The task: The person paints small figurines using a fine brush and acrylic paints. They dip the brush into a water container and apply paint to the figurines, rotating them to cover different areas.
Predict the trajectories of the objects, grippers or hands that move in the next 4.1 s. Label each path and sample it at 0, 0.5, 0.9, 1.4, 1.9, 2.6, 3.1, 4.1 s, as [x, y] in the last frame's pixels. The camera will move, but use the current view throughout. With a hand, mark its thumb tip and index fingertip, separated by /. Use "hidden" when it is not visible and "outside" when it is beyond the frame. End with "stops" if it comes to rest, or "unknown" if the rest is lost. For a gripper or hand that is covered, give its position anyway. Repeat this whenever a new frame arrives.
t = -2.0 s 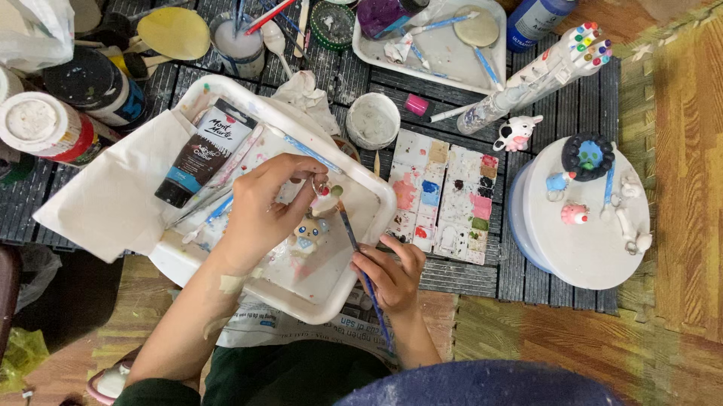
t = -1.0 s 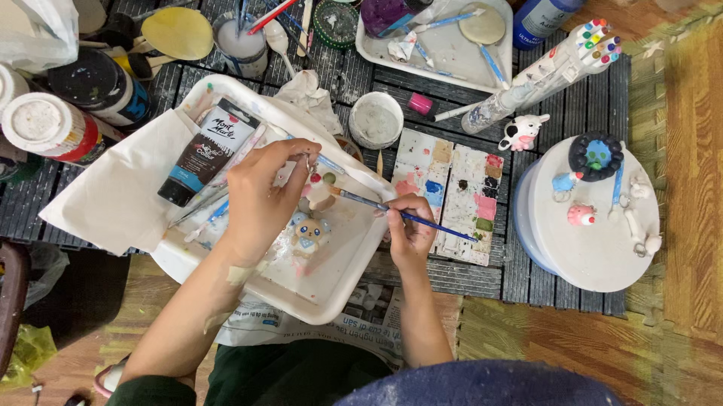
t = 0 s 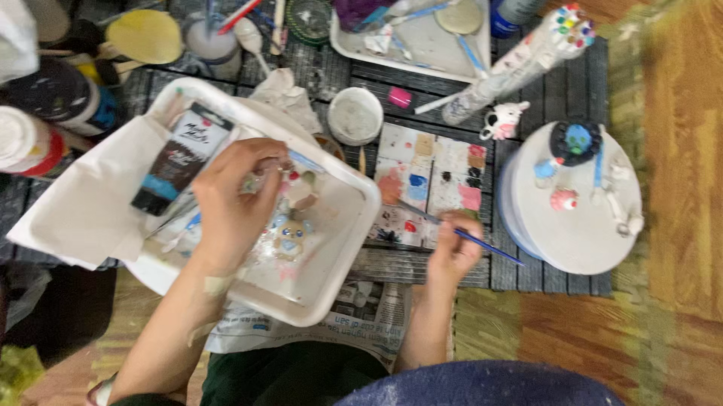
blue-handled paintbrush: [458, 231] [473, 256] [488, 261] [371, 246] [349, 237] [382, 232] [381, 227] [374, 216]
left hand: [273, 164]/[279, 150] [275, 163]/[277, 150] [289, 168]/[291, 152] [305, 162]/[302, 152] [299, 160]/[294, 147] [293, 152]/[286, 144] stops
right hand: [445, 221]/[449, 223] [458, 245]/[459, 246] [474, 249]/[475, 247] [349, 232]/[356, 230] [324, 220]/[329, 218] [359, 220]/[361, 217] [359, 219]/[359, 215] [359, 210]/[359, 205]

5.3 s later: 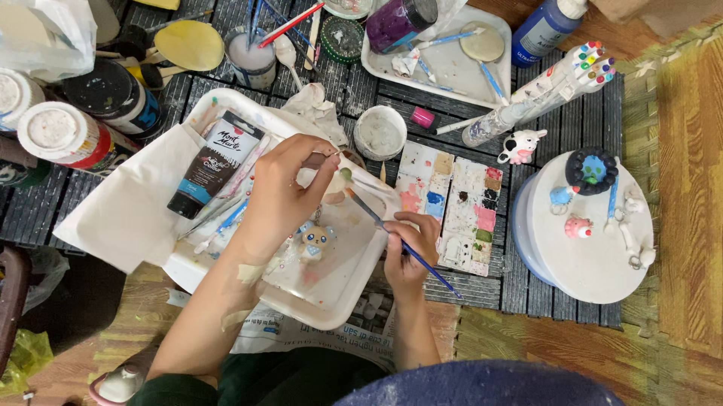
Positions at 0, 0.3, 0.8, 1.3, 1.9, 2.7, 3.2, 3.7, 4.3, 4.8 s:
blue-handled paintbrush: [403, 242] [411, 245] [412, 241] [400, 246] [373, 256] [392, 249] [365, 258] [374, 255] [380, 254] [395, 260]
right hand: [390, 229]/[388, 225] [396, 230]/[391, 227] [398, 225]/[390, 226] [388, 226]/[380, 228] [361, 241]/[357, 240] [382, 234]/[377, 233] [352, 237]/[353, 235] [360, 238]/[361, 237] [364, 236]/[364, 236] [388, 253]/[389, 250]

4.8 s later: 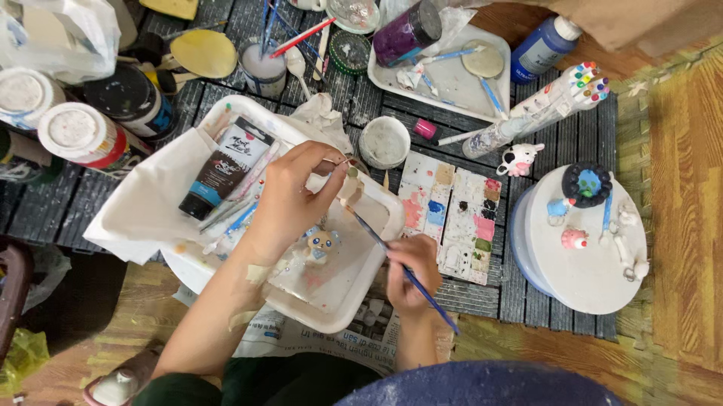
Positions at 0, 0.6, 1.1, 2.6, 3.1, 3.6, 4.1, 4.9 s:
blue-handled paintbrush: [400, 266] [328, 268] [321, 277] [398, 256] [392, 247] [389, 251] [387, 247] [411, 245]
right hand: [393, 259]/[394, 256] [282, 275]/[312, 276] [276, 280]/[309, 274] [383, 252]/[385, 247] [380, 237]/[377, 232] [375, 236]/[371, 234] [375, 236]/[370, 231] [402, 235]/[390, 232]

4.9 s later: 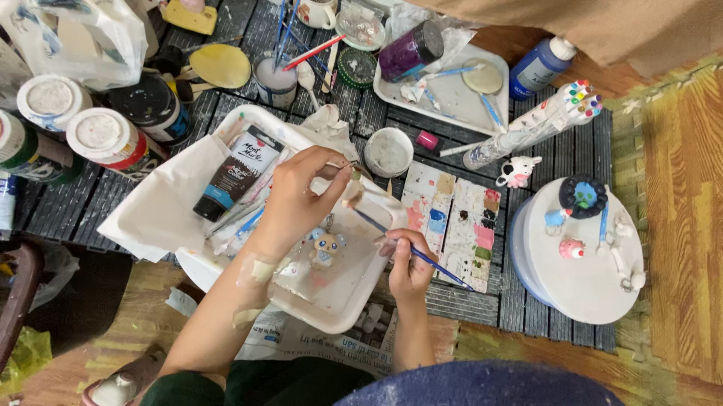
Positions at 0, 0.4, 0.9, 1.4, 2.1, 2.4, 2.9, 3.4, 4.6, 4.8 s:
blue-handled paintbrush: [411, 248] [418, 237] [413, 244] [380, 265] [391, 264] [394, 250] [389, 258] [393, 257] [422, 238] [407, 234]
right hand: [403, 238]/[391, 235] [417, 234]/[410, 227] [411, 236]/[403, 232] [371, 252]/[368, 248] [382, 253]/[377, 247] [389, 242]/[380, 235] [382, 248]/[375, 245] [385, 244]/[377, 243] [416, 230]/[411, 223] [403, 227]/[396, 221]

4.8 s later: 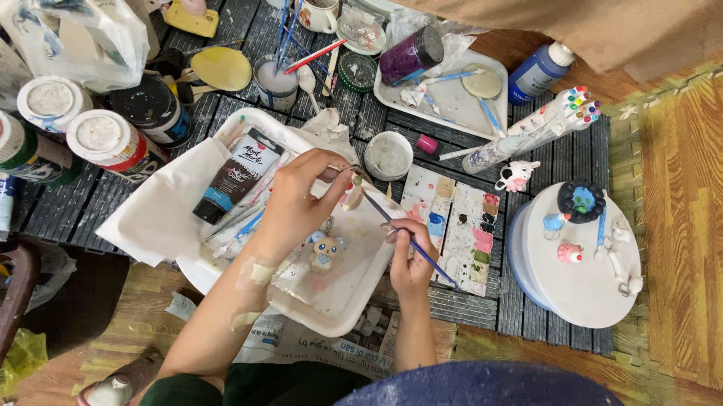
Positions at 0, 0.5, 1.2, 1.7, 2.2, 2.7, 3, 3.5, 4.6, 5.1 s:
blue-handled paintbrush: [407, 237] [410, 248] [410, 252] [397, 258] [395, 263] [397, 258] [394, 254] [391, 259] [385, 253] [394, 250]
right hand: [403, 230]/[396, 225] [409, 241]/[401, 235] [408, 244]/[400, 241] [391, 247]/[382, 246] [388, 249]/[379, 247] [392, 252]/[386, 247] [389, 250]/[386, 243] [386, 251]/[381, 249] [381, 245]/[379, 246] [389, 241]/[385, 241]

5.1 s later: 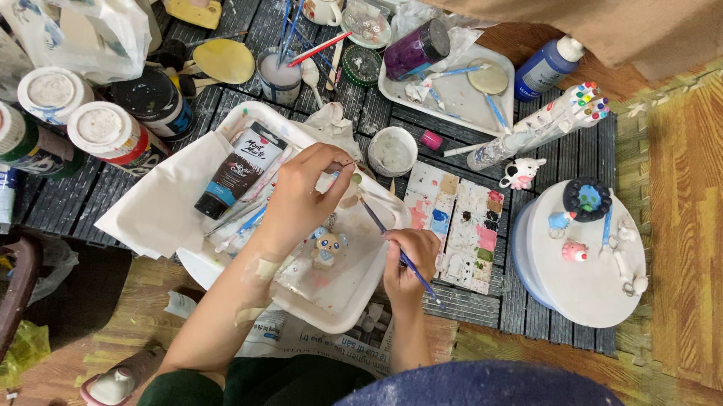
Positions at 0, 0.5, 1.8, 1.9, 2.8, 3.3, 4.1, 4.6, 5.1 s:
blue-handled paintbrush: [396, 247] [411, 248] [413, 220] [402, 209] [414, 122] [431, 92] [500, 309] [487, 301] [415, 263]
left hand: [350, 171]/[346, 162] [349, 170]/[345, 162] [339, 161]/[335, 154] [337, 160]/[335, 154] [338, 164]/[336, 156] [338, 165]/[335, 157] [334, 153]/[335, 148] [345, 160]/[342, 155] [345, 170]/[344, 163]
right hand: [392, 238]/[388, 238] [405, 235]/[402, 232] [395, 222]/[405, 220] [376, 215]/[393, 211] [392, 106]/[414, 93] [399, 98]/[426, 86] [484, 295]/[475, 290] [476, 290]/[468, 284] [398, 257]/[404, 254]

